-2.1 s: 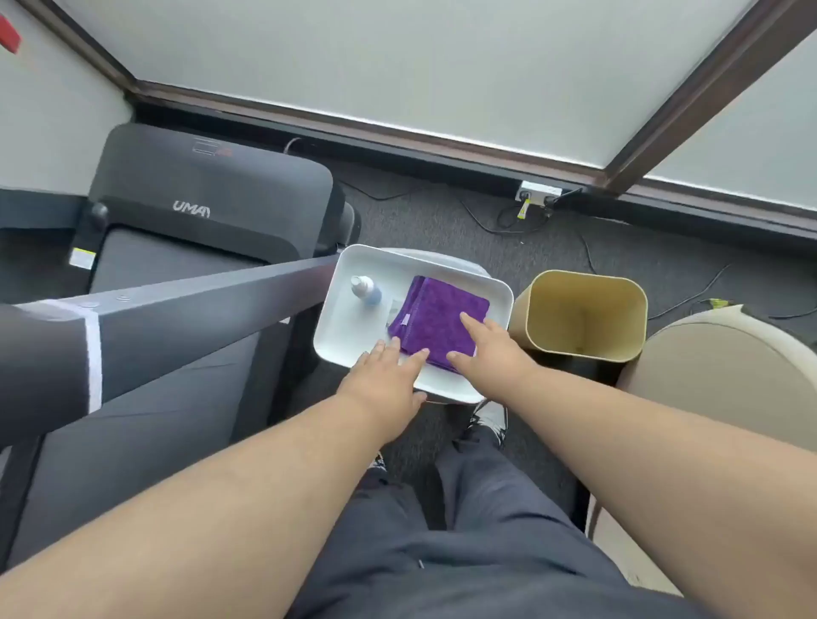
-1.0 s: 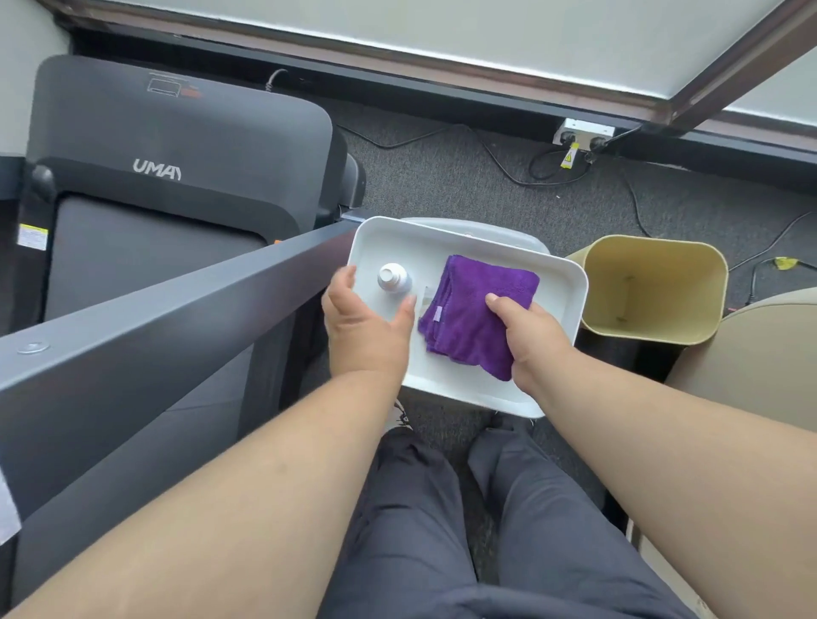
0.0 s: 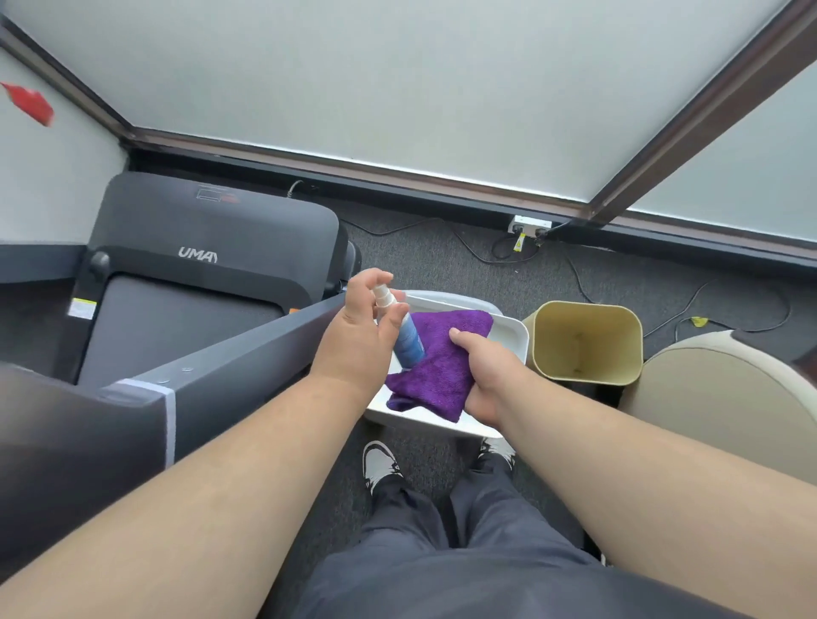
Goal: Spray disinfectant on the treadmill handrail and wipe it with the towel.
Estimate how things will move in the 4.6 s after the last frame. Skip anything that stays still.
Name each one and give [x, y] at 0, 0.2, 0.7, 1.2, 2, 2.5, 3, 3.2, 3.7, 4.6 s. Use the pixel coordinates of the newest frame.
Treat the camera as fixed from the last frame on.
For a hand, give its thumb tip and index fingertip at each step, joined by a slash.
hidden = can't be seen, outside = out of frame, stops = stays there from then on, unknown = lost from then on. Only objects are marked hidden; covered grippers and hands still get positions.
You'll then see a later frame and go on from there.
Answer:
small white and blue spray bottle: [402, 332] [388, 302] [315, 297] outside hidden hidden hidden hidden hidden hidden
purple towel: [440, 364] [440, 356] [438, 338] outside hidden hidden hidden hidden hidden hidden
left hand: [402, 306]/[392, 281] [415, 302]/[374, 242] [357, 289]/[238, 186] unknown
right hand: [444, 335]/[437, 341] [445, 327]/[429, 333] [442, 268]/[417, 290] outside unknown

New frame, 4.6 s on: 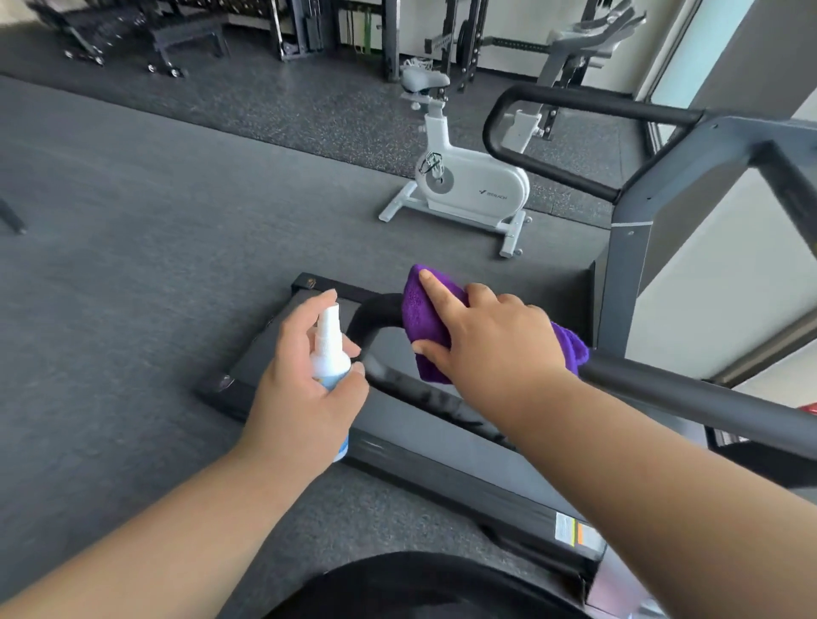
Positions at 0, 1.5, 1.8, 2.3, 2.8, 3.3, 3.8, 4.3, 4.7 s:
small white and blue spray bottle: [331, 369] [249, 301] [256, 304] [266, 314] [278, 322] [336, 324] [404, 339] [549, 379] [608, 424]
purple towel: [466, 325] [374, 308] [389, 312] [392, 306] [473, 334] [445, 323] [520, 344] [673, 391] [688, 393]
left hand: [356, 368]/[348, 301] [277, 309]/[262, 249] [282, 315]/[270, 252] [299, 324]/[281, 262] [314, 336]/[298, 268] [369, 345]/[368, 276] [427, 359]/[446, 291] [553, 398]/[627, 340] [603, 438]/[701, 389]
right hand: [414, 333]/[426, 260] [346, 309]/[378, 277] [336, 332]/[356, 306] [349, 344]/[341, 308] [433, 332]/[478, 295] [409, 305]/[450, 301] [451, 327]/[499, 315] [623, 374]/[658, 351] [595, 386]/[637, 357]

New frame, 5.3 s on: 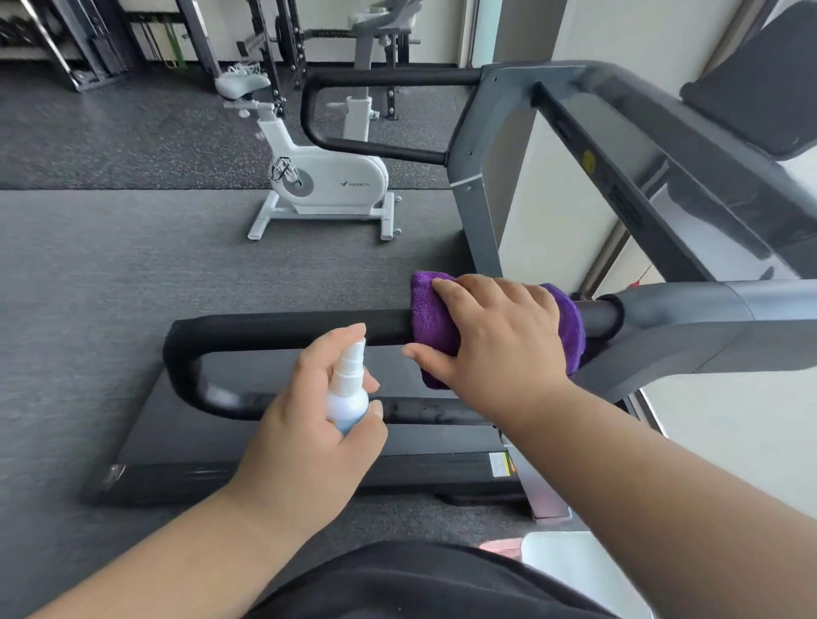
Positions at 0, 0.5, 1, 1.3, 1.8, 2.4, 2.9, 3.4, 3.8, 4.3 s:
small white and blue spray bottle: [346, 406] [100, 435] outside outside outside outside [43, 480] [151, 479] [290, 449] [337, 432]
purple towel: [485, 322] [286, 329] [201, 358] [172, 402] [60, 333] [185, 339] [219, 410] [220, 496] [378, 458] [448, 406]
left hand: [376, 412]/[377, 340] [158, 440]/[111, 367] [15, 472]/outside outside [52, 488]/outside [82, 484]/outside [88, 485]/[46, 422] [178, 487]/[171, 429] [312, 462]/[314, 404] [354, 438]/[352, 382]
right hand: [408, 341]/[447, 287] [205, 355]/[253, 294] [148, 407]/[161, 422] [96, 490]/[100, 469] [53, 323]/[62, 287] [143, 387]/[143, 340] [168, 481]/[156, 436] [235, 461]/[235, 452] [413, 430]/[399, 432] [433, 405]/[441, 391]

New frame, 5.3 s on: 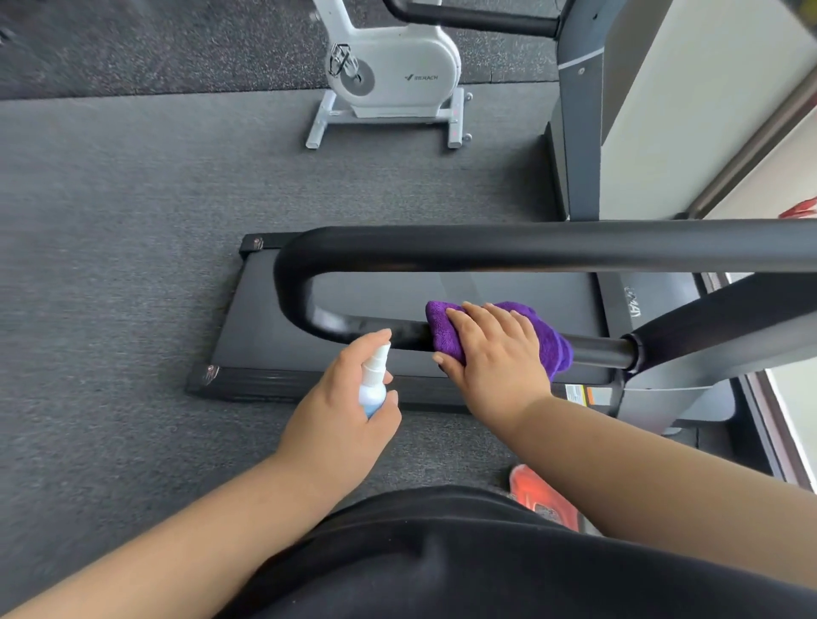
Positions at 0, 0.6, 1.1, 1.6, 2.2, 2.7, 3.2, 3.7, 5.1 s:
small white and blue spray bottle: [373, 394] [279, 413] [321, 397] [285, 401] [342, 416] [467, 414] [407, 416] [281, 413] [301, 278]
purple towel: [498, 334] [343, 311] [419, 331] [331, 301] [352, 320] [536, 346] [546, 336] [378, 325] [417, 399]
left hand: [394, 399]/[388, 338] [306, 419]/[293, 358] [342, 401]/[350, 351] [314, 406]/[302, 350] [368, 415]/[379, 356] [485, 423]/[503, 358] [422, 419]/[434, 366] [304, 419]/[304, 357] [311, 285]/[314, 203]
right hand: [438, 349]/[457, 315] [292, 307]/[326, 271] [405, 363]/[400, 308] [314, 303]/[326, 251] [352, 354]/[334, 284] [552, 380]/[517, 316] [482, 360]/[491, 316] [315, 343]/[327, 292] [417, 392]/[406, 334]

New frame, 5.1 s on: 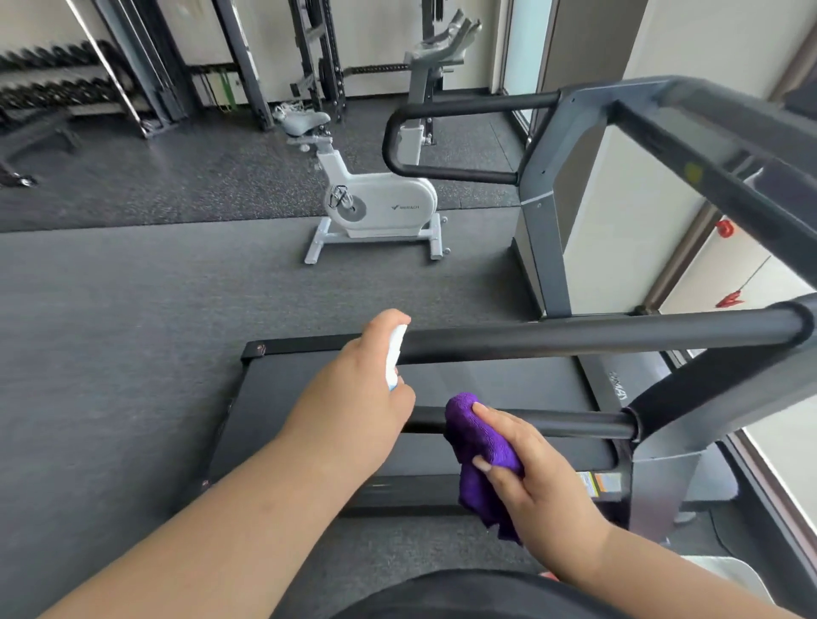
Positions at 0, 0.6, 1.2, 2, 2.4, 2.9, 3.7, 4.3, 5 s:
small white and blue spray bottle: [393, 368] [537, 367] [725, 337] [478, 436] [432, 416] [524, 414] [625, 439] [666, 454] [607, 473]
purple towel: [483, 462] [610, 475] [754, 504] [640, 477] [576, 468] [648, 474] outside [713, 324] [574, 332]
left hand: [398, 373]/[405, 315] [534, 370]/[559, 310] [707, 349]/[749, 294] [473, 441]/[484, 391] [421, 433]/[434, 394] [514, 430]/[526, 394] [624, 446]/[644, 397] [678, 459]/[702, 394] [622, 471]/[631, 394]
right hand: [477, 459]/[472, 407] [606, 481]/[618, 411] [751, 500]/[747, 431] [627, 481]/[635, 428] [569, 473]/[563, 419] [648, 480]/[643, 427] outside [632, 323]/[624, 296] [502, 370]/[504, 303]

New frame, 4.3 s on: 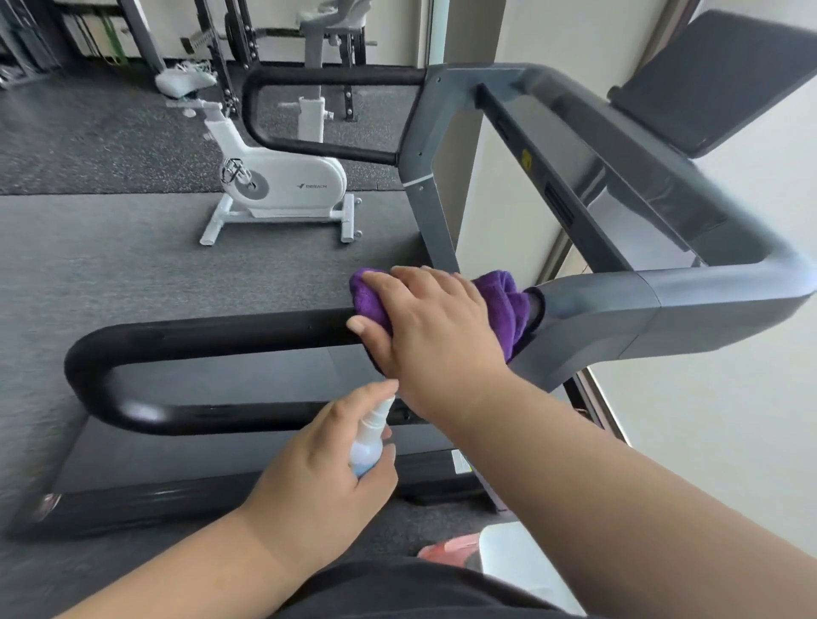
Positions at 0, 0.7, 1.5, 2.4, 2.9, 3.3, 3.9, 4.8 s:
small white and blue spray bottle: [366, 449] [281, 478] [58, 482] outside outside outside outside [231, 460]
purple towel: [447, 310] [316, 321] [141, 337] [119, 351] [68, 349] [130, 368] [242, 317] [462, 309]
left hand: [392, 451]/[400, 385] [318, 472]/[306, 391] [114, 472]/[75, 399] outside outside outside outside [272, 469]/[266, 400]
right hand: [356, 311]/[378, 281] [209, 368]/[253, 291] [11, 394]/[55, 325] [29, 415]/[62, 374] outside/[73, 314] [76, 452]/[96, 412] [216, 304]/[261, 314] [418, 325]/[455, 276]

